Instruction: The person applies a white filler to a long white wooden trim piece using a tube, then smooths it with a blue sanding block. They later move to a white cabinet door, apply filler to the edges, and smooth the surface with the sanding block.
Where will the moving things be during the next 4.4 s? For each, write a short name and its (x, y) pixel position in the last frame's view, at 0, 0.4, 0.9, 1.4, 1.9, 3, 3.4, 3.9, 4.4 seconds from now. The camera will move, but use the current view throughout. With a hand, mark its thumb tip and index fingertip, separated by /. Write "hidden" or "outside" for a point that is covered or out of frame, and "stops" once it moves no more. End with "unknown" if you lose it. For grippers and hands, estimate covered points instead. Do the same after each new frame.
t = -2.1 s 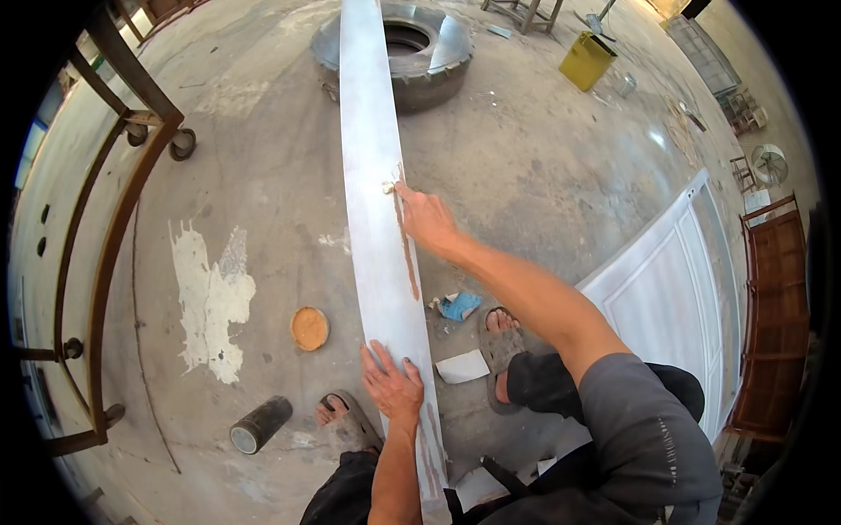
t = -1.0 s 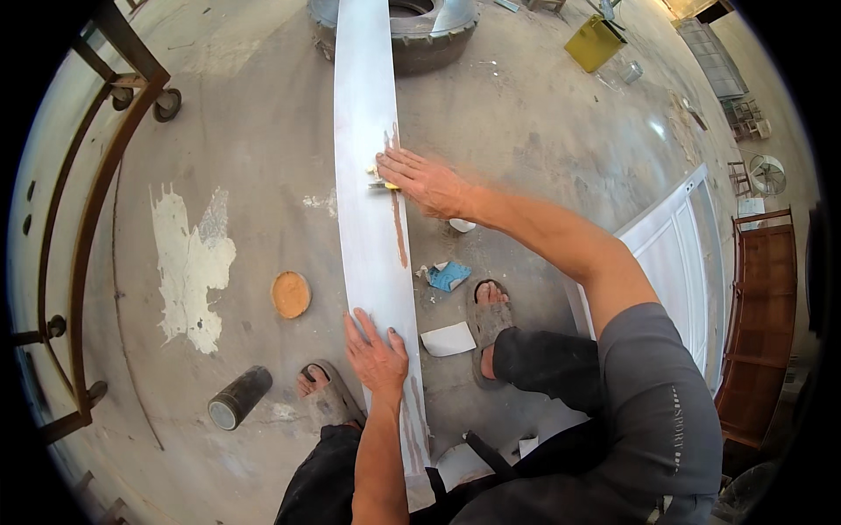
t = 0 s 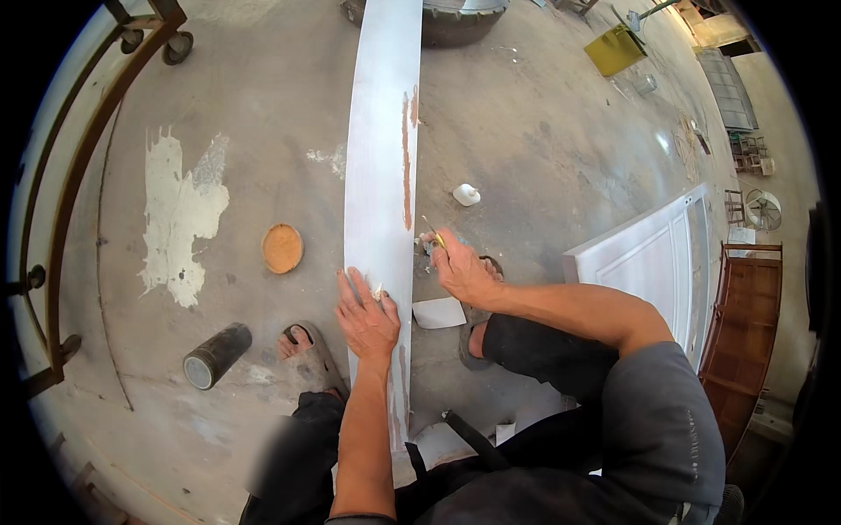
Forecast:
yellow utility knife: (436, 236) (439, 368) stops
blue sandpaper sheet with white face: (439, 312) (435, 310) (423, 317) (424, 317) (447, 234) (407, 211) (382, 159) (382, 177) (385, 236)
right hand: (435, 253)/(430, 240) (435, 337)/(441, 325) (426, 314)/(441, 314) (420, 316)/(440, 313) (442, 252)/(443, 240) (416, 232)/(399, 187) (409, 166)/(375, 134) (407, 176)/(364, 155) (409, 227)/(372, 210)

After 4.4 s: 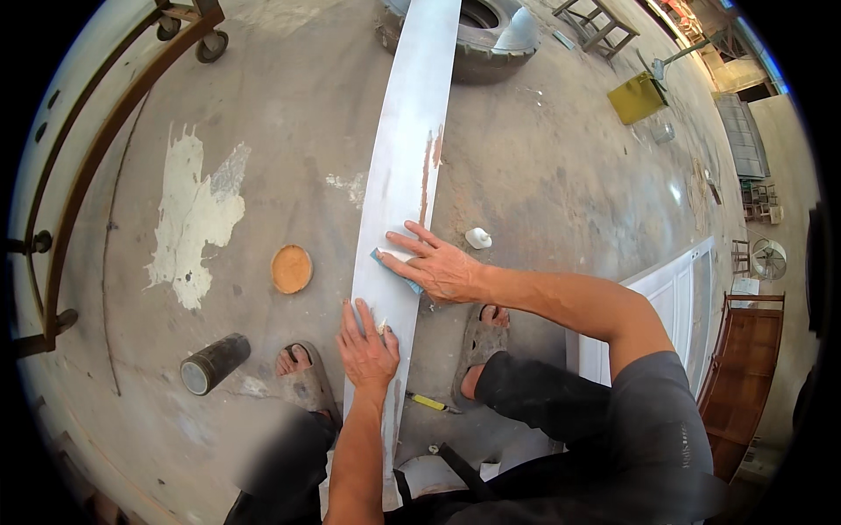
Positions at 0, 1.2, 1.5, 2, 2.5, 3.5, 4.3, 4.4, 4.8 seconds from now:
blue sandpaper sheet with white face: (396, 270) (414, 283) (413, 290) (410, 300) (412, 252) (417, 227) (417, 186) (421, 161) (415, 174)
right hand: (420, 262)/(385, 242) (432, 304)/(419, 257) (427, 318)/(418, 270) (415, 322)/(417, 277) (416, 292)/(421, 238) (415, 263)/(423, 212) (426, 215)/(428, 163) (424, 189)/(431, 139) (417, 200)/(424, 153)

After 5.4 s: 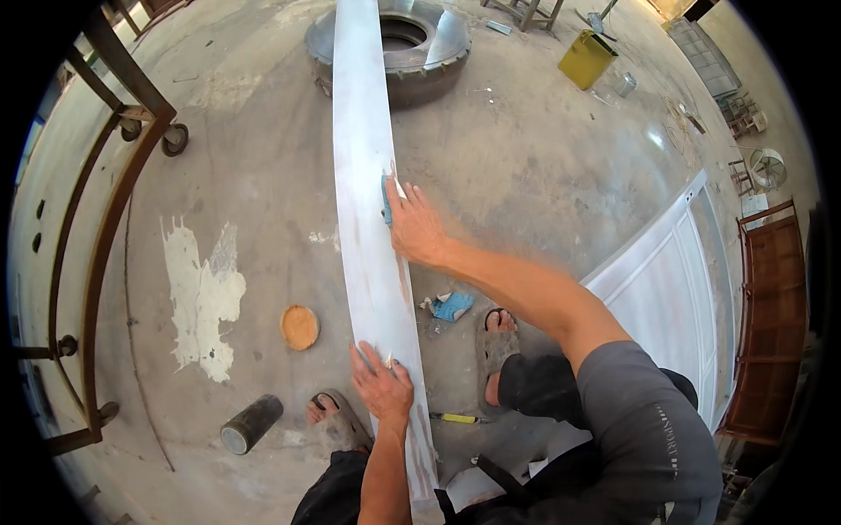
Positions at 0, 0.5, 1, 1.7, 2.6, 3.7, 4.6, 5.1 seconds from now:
blue sandpaper sheet with white face: (388, 198) (390, 168) (394, 183) (405, 177) (407, 173) (414, 282) (406, 244) (416, 281)
right hand: (394, 225)/(393, 182) (393, 189)/(396, 149) (402, 202)/(398, 161) (424, 195)/(396, 169) (429, 196)/(395, 174) (438, 283)/(400, 273) (426, 253)/(398, 242) (452, 337)/(417, 328)

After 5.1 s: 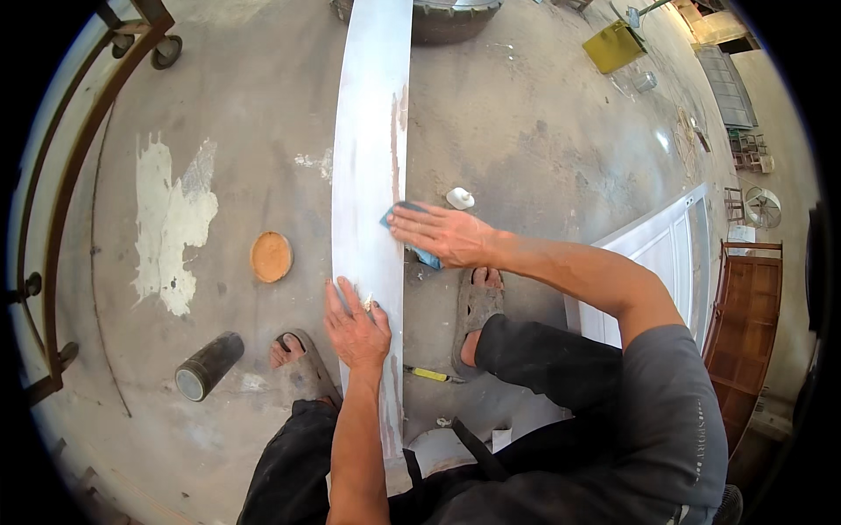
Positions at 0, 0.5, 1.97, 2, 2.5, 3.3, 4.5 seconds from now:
blue sandpaper sheet with white face: (402, 223) (410, 94) (426, 340) stops
small white squeeze bottle: (460, 198) (460, 198) (460, 198) (460, 198) (460, 198) (442, 134) (430, 120)
left hand: (370, 306)/(340, 279) (372, 307)/(343, 279) (365, 312)/(335, 286) (364, 312)/(334, 286) (365, 312)/(336, 284) (365, 318)/(335, 287) (366, 323)/(335, 294)
right hand: (433, 288)/(397, 273) (416, 123)/(397, 89) (391, 170)/(396, 170) (387, 172)/(392, 171) (457, 156)/(454, 138) (435, 143)/(442, 129) (422, 121)/(423, 118)

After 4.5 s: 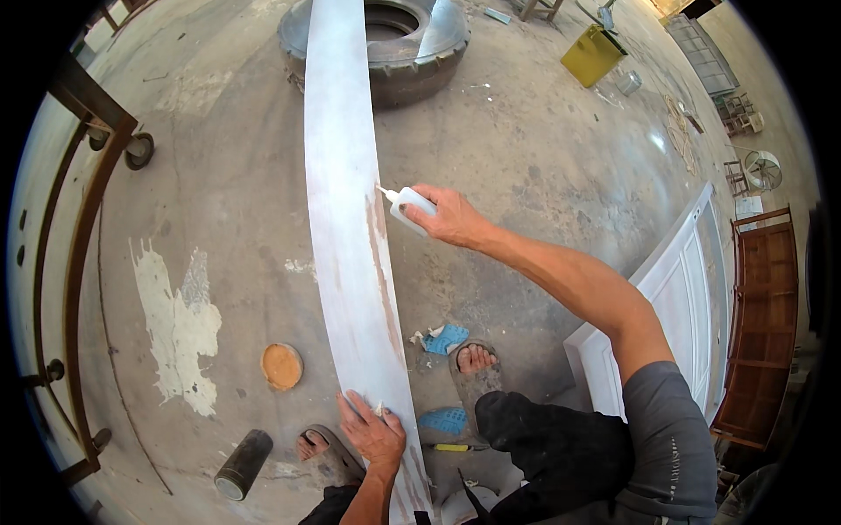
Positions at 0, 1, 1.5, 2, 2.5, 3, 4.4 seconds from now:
crumpled blue sandpaper: (444, 339) (444, 339) (444, 339) (444, 339) (444, 339) (444, 339) (432, 321)
small white squeeze bottle: (411, 209) (411, 210) (413, 219) (416, 233) (418, 240) (417, 243) (461, 241)
right hand: (404, 209)/(406, 200) (403, 209)/(406, 202) (406, 221)/(407, 211) (409, 235)/(410, 225) (410, 242)/(410, 232) (409, 247)/(410, 235) (439, 315)/(435, 300)

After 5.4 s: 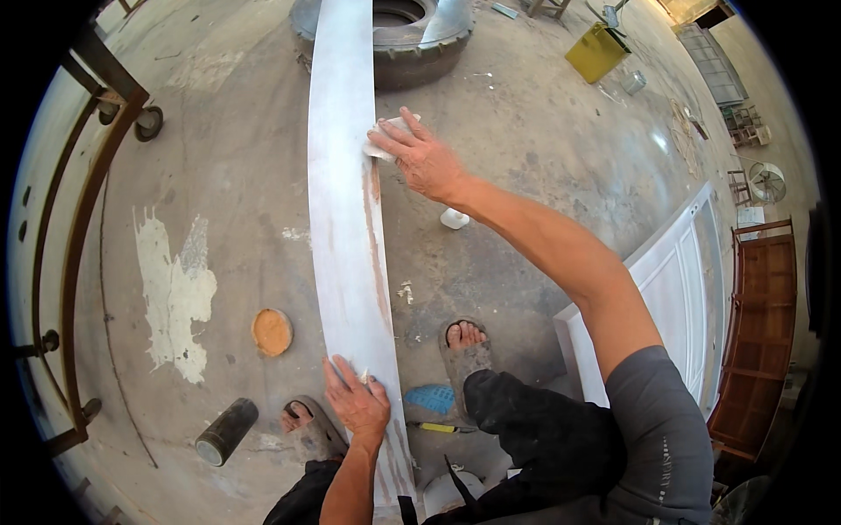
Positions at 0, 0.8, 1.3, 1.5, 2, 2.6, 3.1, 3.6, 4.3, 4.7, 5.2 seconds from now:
yellow utility knife: (439, 428) (439, 428) (439, 428) (439, 428) (430, 424) (423, 405) (399, 226) (388, 220) (386, 217) (386, 209) (386, 204)
crumpled blue sandpaper: (392, 138) (393, 178) (419, 269) (415, 328) (447, 396) (436, 392) (433, 406) stops
right hand: (402, 162)/(372, 139) (409, 195)/(372, 189) (440, 277)/(416, 258) (432, 329)/(410, 325) (448, 436)/(451, 430) (422, 408)/(429, 404) (405, 235)/(405, 206) (398, 244)/(388, 214) (397, 242)/(389, 209) (398, 234)/(390, 203) (396, 232)/(387, 201)

